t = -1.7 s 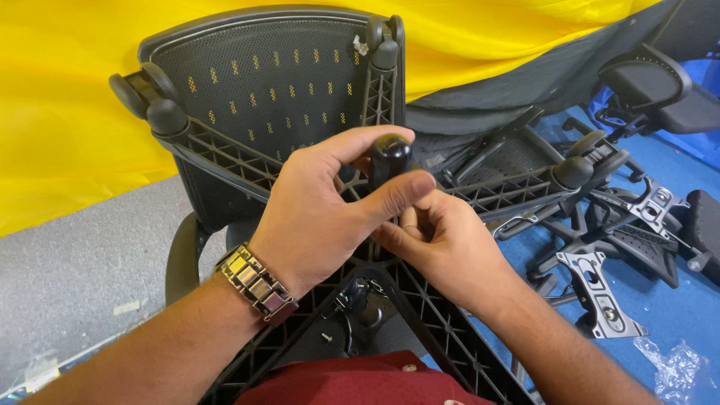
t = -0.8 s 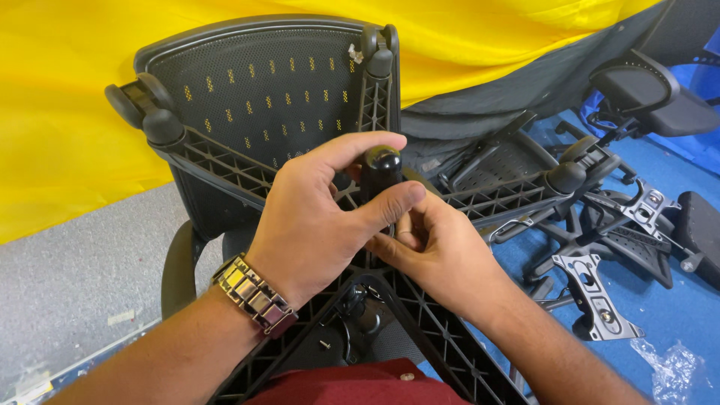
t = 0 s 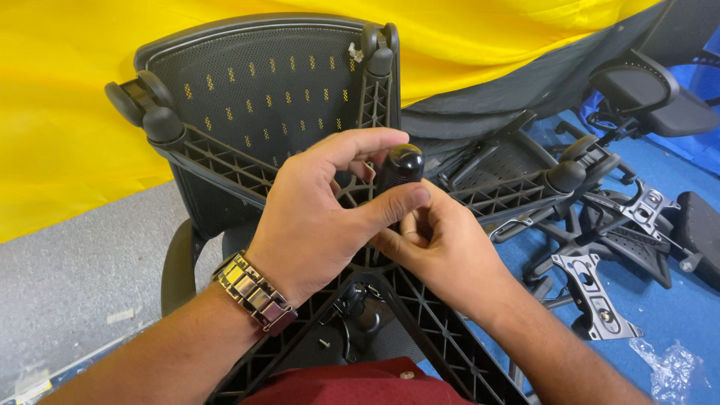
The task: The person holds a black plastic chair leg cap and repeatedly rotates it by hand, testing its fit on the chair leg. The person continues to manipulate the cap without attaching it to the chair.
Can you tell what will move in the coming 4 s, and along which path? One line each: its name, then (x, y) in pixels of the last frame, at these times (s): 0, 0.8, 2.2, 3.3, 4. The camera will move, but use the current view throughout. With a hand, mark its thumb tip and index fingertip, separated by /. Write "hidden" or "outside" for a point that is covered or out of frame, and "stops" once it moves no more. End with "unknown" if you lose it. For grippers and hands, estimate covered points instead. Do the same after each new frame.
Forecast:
black-handled screwdriver: (397, 178) (392, 174) (381, 179) (398, 170) (398, 166)
right hand: (379, 236)/(398, 226) (377, 238)/(410, 236) (377, 238)/(402, 230) stops

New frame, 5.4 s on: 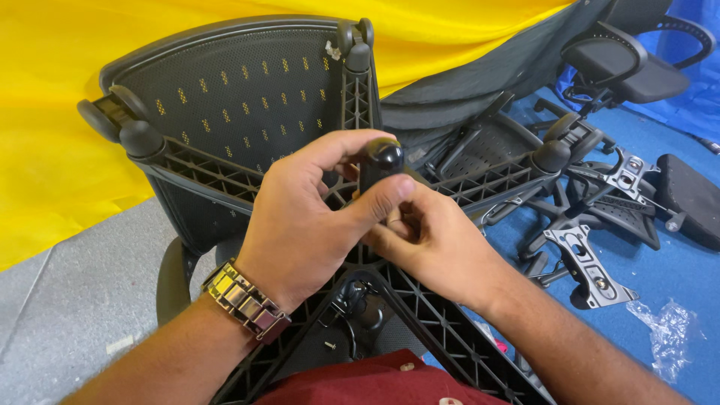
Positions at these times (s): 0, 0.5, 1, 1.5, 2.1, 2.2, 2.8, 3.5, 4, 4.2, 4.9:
black-handled screwdriver: (379, 170) (383, 167) (384, 162) (376, 169) (368, 180) (369, 169) (382, 167) (385, 169) (377, 166) (381, 176) (374, 179)
left hand: (408, 191)/(392, 147) (409, 187)/(393, 143) (394, 184)/(394, 140) (408, 187)/(382, 129) (407, 191)/(384, 148) (396, 187)/(380, 138) (405, 190)/(388, 137) (407, 194)/(394, 140) (404, 190)/(389, 139) (405, 201)/(388, 147) (407, 203)/(387, 143)
right hand: (367, 234)/(370, 213) (371, 231)/(384, 228) (373, 234)/(379, 222) (370, 233)/(380, 210) (370, 243)/(379, 225) (367, 238)/(390, 236) (367, 235)/(380, 218) (369, 238)/(379, 213) (370, 231)/(385, 225) (366, 232)/(363, 190) (369, 238)/(377, 229)

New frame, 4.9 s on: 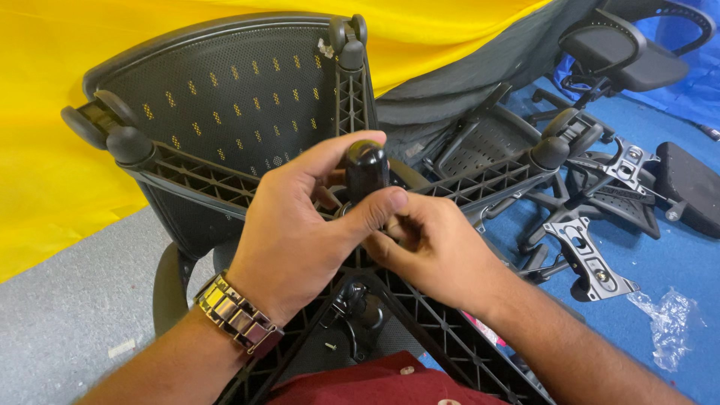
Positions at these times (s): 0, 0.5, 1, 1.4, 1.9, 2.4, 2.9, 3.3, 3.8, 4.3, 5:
black-handled screwdriver: (367, 180) (368, 177) (369, 180) (372, 176) (373, 170) (359, 174) (362, 166) (367, 168) (367, 171) stops
left hand: (399, 204)/(379, 144) (397, 205)/(376, 154) (407, 210)/(386, 169) (394, 204)/(374, 152) (396, 192)/(379, 149) (397, 184)/(381, 138) (392, 184)/(378, 136) (401, 184)/(386, 132) (403, 190)/(383, 145) (405, 202)/(387, 157) (393, 197)/(374, 153)
right hand: (363, 239)/(371, 230) (365, 231)/(362, 201) (361, 233)/(373, 215) (373, 236)/(364, 203) (360, 235)/(361, 202) (360, 239)/(363, 205) (353, 238)/(357, 199) (359, 238)/(365, 204) (359, 234)/(367, 210) (361, 241)/(362, 201) (361, 238)/(360, 214)

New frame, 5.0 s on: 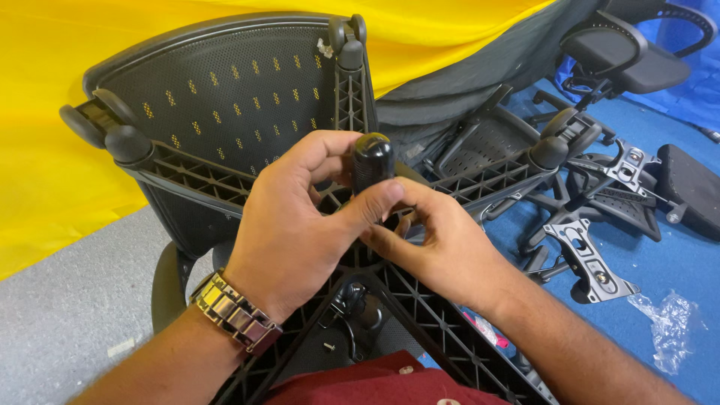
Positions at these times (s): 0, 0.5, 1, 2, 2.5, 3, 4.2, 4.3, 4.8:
black-handled screwdriver: (372, 172) (382, 168) (440, 139) (465, 141) (494, 130) (492, 140) (421, 164) (423, 164) (430, 169)
black five-legged chair base with casters: (356, 236) (356, 236) (356, 236) (367, 191) (373, 180) (386, 206) (362, 211) stops
left hand: (395, 195)/(375, 151) (395, 195)/(378, 145) (376, 208)/(380, 188) (357, 248)/(363, 222) (367, 219)/(371, 200) (423, 159)/(429, 148) (438, 196)/(428, 131) (440, 197)/(433, 142) (433, 203)/(428, 160)
right hand: (362, 236)/(362, 212) (363, 233)/(357, 205) (407, 191)/(404, 179) (431, 173)/(428, 160) (447, 167)/(447, 156) (443, 179)/(442, 163) (420, 219)/(405, 206) (420, 219)/(406, 205) (419, 222)/(407, 211)

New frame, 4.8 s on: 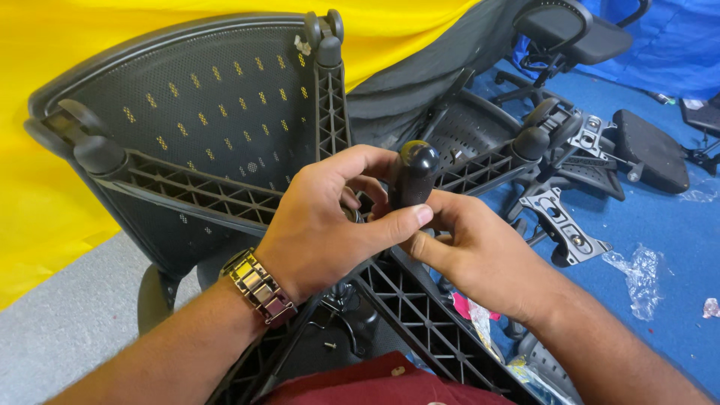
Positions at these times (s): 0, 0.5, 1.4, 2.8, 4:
black-handled screwdriver: (412, 183) (414, 182) (405, 183) (396, 184) (405, 179)
right hand: (404, 238)/(390, 225) (400, 235)/(383, 213) (395, 240)/(382, 209) (391, 241)/(381, 217) (389, 239)/(378, 214)

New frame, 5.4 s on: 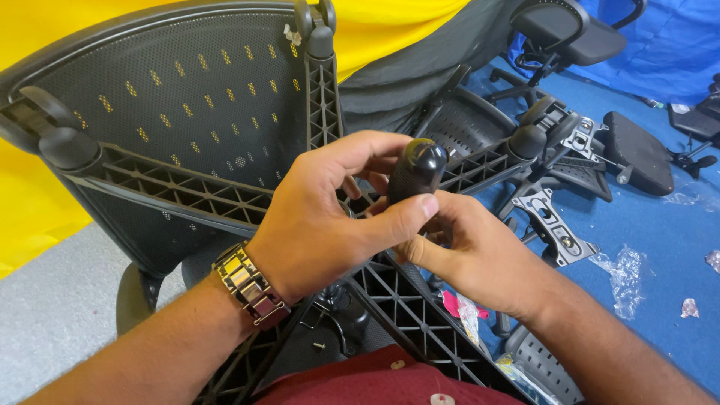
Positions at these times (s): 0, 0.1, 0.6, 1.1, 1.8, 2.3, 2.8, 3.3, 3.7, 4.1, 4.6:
black-handled screwdriver: (413, 180) (412, 177) (402, 167) (408, 168) (415, 175) (409, 178) (402, 174) (405, 179) (412, 175) (408, 179) (408, 168)
left hand: (427, 212)/(424, 155) (420, 208)/(421, 150) (416, 196)/(420, 145) (422, 199)/(422, 147) (430, 204)/(428, 149) (426, 205)/(425, 157) (431, 199)/(420, 152) (434, 210)/(426, 161) (430, 205)/(421, 145) (436, 207)/(429, 154) (415, 199)/(420, 147)
right hand: (389, 243)/(375, 225) (393, 240)/(384, 227) (392, 239)/(383, 214) (392, 240)/(386, 220) (392, 245)/(389, 215) (388, 250)/(383, 215) (386, 247)/(381, 205) (390, 246)/(378, 204) (396, 249)/(382, 192) (390, 247)/(378, 206) (391, 248)/(380, 225)

